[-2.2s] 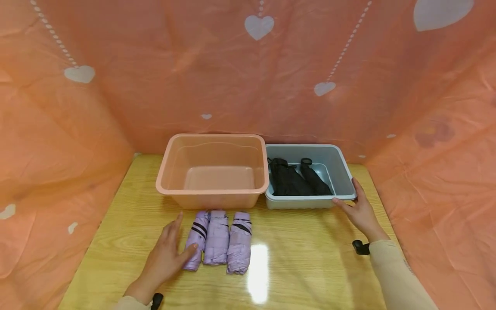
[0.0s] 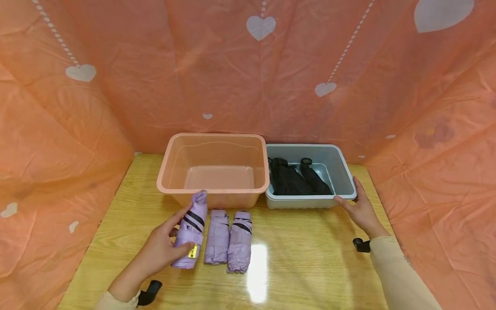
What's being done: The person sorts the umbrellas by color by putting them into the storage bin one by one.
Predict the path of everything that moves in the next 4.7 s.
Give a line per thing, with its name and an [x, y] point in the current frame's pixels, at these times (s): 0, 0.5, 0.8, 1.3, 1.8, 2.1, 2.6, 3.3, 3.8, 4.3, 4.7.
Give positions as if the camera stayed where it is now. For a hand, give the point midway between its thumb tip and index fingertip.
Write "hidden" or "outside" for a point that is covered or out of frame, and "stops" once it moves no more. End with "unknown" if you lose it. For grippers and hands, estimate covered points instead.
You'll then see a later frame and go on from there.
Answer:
folded purple umbrella with yellow label: [191, 232] [211, 158] [225, 150] [229, 150] [232, 155] [232, 160] [229, 166] [230, 173] [234, 177] stops
left hand: [191, 225] [210, 152] [223, 143] [228, 145] [232, 149] [233, 154] [231, 162] [233, 169] [235, 174] [237, 179] [236, 168]

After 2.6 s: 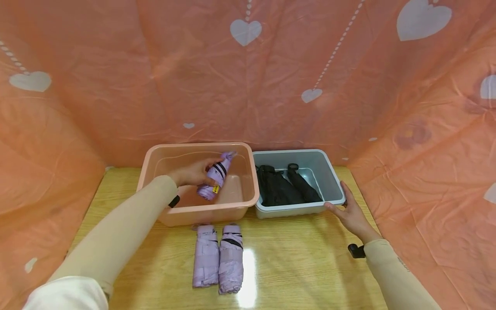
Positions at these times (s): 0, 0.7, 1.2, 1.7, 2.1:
folded purple umbrella with yellow label: [215, 177] [217, 184] [220, 187] stops
left hand: [217, 172] [219, 179] [222, 184] [224, 189] [222, 178]

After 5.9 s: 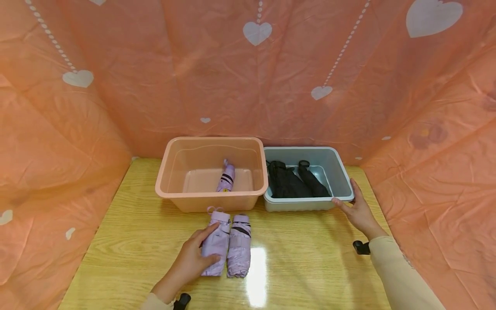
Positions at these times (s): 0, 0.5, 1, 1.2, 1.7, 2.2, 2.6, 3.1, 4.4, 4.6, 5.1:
folded purple umbrella: [216, 244] [208, 217] [207, 151] [210, 152] [211, 149] [216, 156] [216, 163] [212, 170] [209, 181] [208, 182] [203, 182]
left hand: [217, 241] [208, 213] [208, 148] [211, 149] [214, 146] [218, 155] [218, 162] [214, 169] [208, 179] [205, 181] [208, 173]

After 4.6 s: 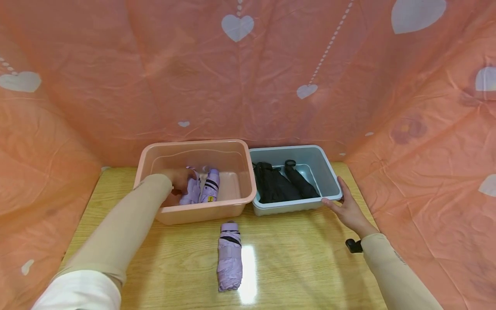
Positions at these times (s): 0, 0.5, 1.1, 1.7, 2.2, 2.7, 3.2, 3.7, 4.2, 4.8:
left hand: [187, 189] [190, 180] [205, 150] [215, 230] [222, 245] [227, 246] [231, 252] stops

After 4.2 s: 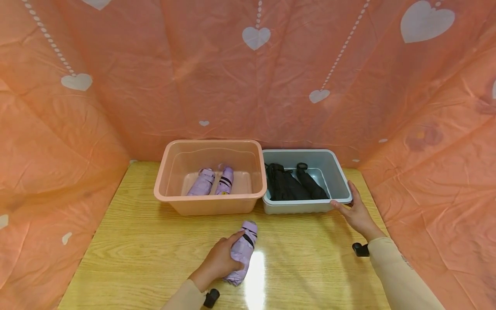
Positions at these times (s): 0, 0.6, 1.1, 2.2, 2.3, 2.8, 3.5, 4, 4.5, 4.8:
folded purple umbrella with black stripes: [242, 253] [241, 251] [242, 246] [237, 136] [237, 138] [238, 144] [240, 152] [237, 163] [234, 170] [235, 174]
left hand: [241, 250] [238, 248] [240, 243] [233, 136] [234, 138] [235, 145] [238, 153] [235, 163] [233, 171] [235, 174]

